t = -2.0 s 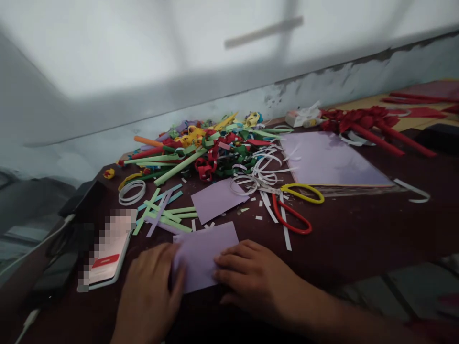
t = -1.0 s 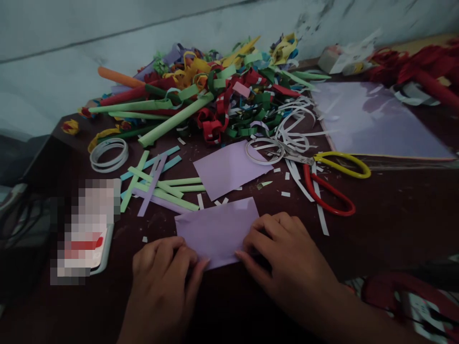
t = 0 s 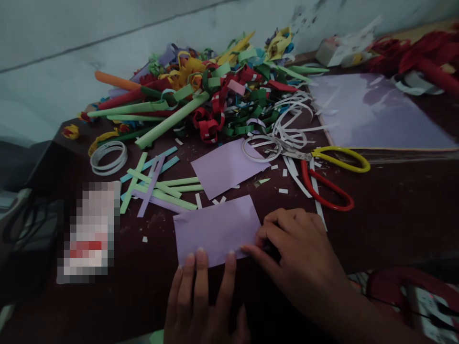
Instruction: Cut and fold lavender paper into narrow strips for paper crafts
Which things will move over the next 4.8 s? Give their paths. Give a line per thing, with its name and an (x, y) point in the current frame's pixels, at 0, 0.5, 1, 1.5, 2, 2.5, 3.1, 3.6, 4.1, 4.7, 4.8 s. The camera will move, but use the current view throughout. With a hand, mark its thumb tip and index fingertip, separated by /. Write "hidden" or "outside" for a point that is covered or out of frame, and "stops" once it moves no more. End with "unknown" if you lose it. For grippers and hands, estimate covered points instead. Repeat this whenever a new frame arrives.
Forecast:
left hand: (238, 296)/(234, 259) (213, 297)/(211, 267) (199, 251)/(200, 261) (208, 285)/(214, 255) (209, 290)/(209, 251) (233, 325)/(212, 260) (239, 323)/(201, 268) (194, 245)/(193, 259) (191, 248)/(188, 259) (231, 296)/(220, 256) (229, 296)/(216, 254)
right hand: (247, 235)/(259, 245) (274, 258)/(257, 242) (230, 242)/(233, 246) (236, 264)/(220, 249) (225, 246)/(224, 252) (236, 242)/(237, 247) (242, 236)/(242, 242) (241, 239)/(242, 241) (241, 238)/(245, 241) (245, 232)/(247, 243) (246, 233)/(247, 242)

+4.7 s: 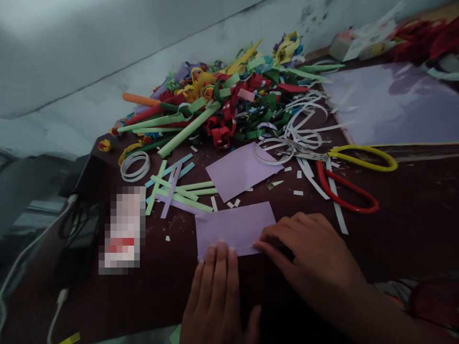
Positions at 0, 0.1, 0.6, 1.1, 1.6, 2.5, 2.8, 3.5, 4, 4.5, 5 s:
lavender paper piece: (235, 230) (235, 231) (234, 230) (234, 230) (237, 230) (235, 226) (236, 226) (234, 218) stops
left hand: (249, 295)/(236, 254) (247, 295)/(233, 253) (251, 316)/(226, 251) (233, 302)/(209, 257) (217, 265)/(226, 251) (251, 305)/(230, 248) (241, 299)/(236, 254) (216, 249)/(231, 233) (221, 276)/(231, 242) (221, 273)/(234, 237) (218, 253)/(229, 233)
right hand: (261, 232)/(263, 243) (262, 233)/(263, 242) (262, 234)/(262, 242) (270, 229)/(265, 235) (247, 255)/(250, 256) (257, 277)/(247, 240) (262, 288)/(255, 252) (248, 231)/(247, 237) (242, 269)/(239, 234) (243, 261)/(238, 234) (245, 245)/(247, 242)

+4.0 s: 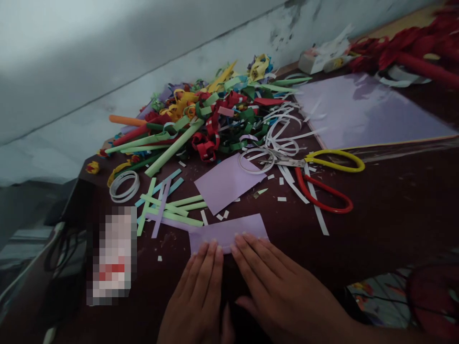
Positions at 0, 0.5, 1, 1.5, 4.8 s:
left hand: (216, 293)/(223, 256) (216, 290)/(225, 251) (208, 270)/(220, 247) (213, 290)/(221, 257) (216, 276)/(211, 241)
right hand: (233, 284)/(230, 248) (233, 276)/(229, 247) (236, 258)/(239, 254) (242, 243)/(238, 244) (241, 260)/(239, 234)

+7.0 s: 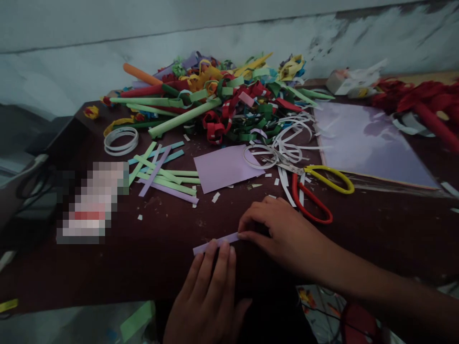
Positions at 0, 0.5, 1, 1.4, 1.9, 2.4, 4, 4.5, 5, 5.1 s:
lavender paper piece: (219, 243) (226, 239) (232, 235) (232, 235) (228, 235) (238, 235) hidden hidden hidden hidden
lavender paper piece: (227, 167) (227, 167) (227, 167) (227, 167) (227, 167) (227, 167) (135, 275) (148, 240) (172, 249) (186, 266)
thin white tape roll: (261, 157) (261, 157) (261, 157) (261, 157) (261, 157) (261, 157) (254, 155) (256, 182) hidden outside
left hand: (239, 290)/(234, 256) (249, 285)/(235, 239) (267, 280)/(247, 229) (265, 273)/(257, 228) (269, 271)/(253, 227) (223, 263)/(220, 240) outside/(52, 327) outside/(85, 280) unknown
right hand: (241, 234)/(240, 234) (257, 229)/(253, 232) (262, 222)/(256, 224) (264, 222)/(258, 221) (282, 257)/(259, 230) (263, 250)/(265, 220) (248, 160)/(254, 152) (290, 191)/(253, 158) unknown

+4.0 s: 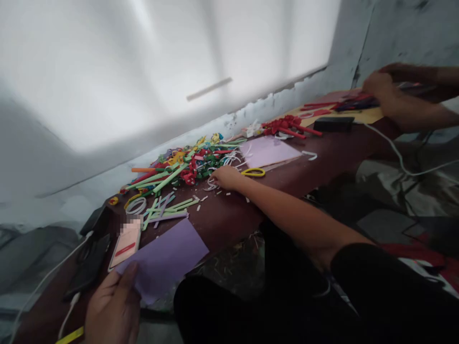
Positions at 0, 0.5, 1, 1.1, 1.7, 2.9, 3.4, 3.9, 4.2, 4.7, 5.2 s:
lavender paper piece: (164, 260) (167, 245) (179, 232) (189, 239) (185, 225) (178, 257) (176, 234) (191, 246) (200, 253) (204, 264) (204, 260)
thin white tape roll: (215, 182) (202, 184) (210, 225) (208, 220) (206, 218) (198, 227) (209, 208) (237, 264) (235, 249) stops
left hand: (144, 261)/(137, 255) (142, 251)/(143, 247) (166, 230)/(158, 216) (175, 233)/(177, 226) (199, 240)/(200, 227) (192, 242)/(192, 239) (170, 245)/(159, 229) unknown
right hand: (209, 183)/(211, 179) (198, 175)/(188, 172) (224, 215)/(224, 209) (228, 209)/(225, 197) (199, 240)/(202, 232) (205, 225)/(198, 212) (214, 221)/(208, 203) (219, 242)/(207, 248) (216, 245)/(212, 211) (218, 240)/(216, 199) (219, 236)/(215, 199)

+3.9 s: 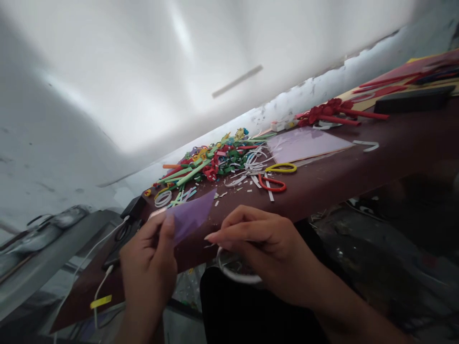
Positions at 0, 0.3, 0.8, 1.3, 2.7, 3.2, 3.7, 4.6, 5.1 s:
lavender paper piece: (205, 237) (215, 245) (220, 257) (220, 253) (214, 258) (216, 258) (220, 266) (208, 268) (210, 273)
thin white tape roll: (241, 265) (243, 247) (244, 250) (244, 250) (244, 237) (248, 226) (246, 224) (241, 236) (250, 232)
right hand: (221, 235)/(203, 239) (219, 238)/(215, 198) (222, 233)/(222, 186) (224, 229)/(221, 186) (220, 220)/(219, 201) (223, 224)/(221, 205) (225, 223)/(218, 204) (217, 241)/(220, 236) (226, 225)/(225, 224)

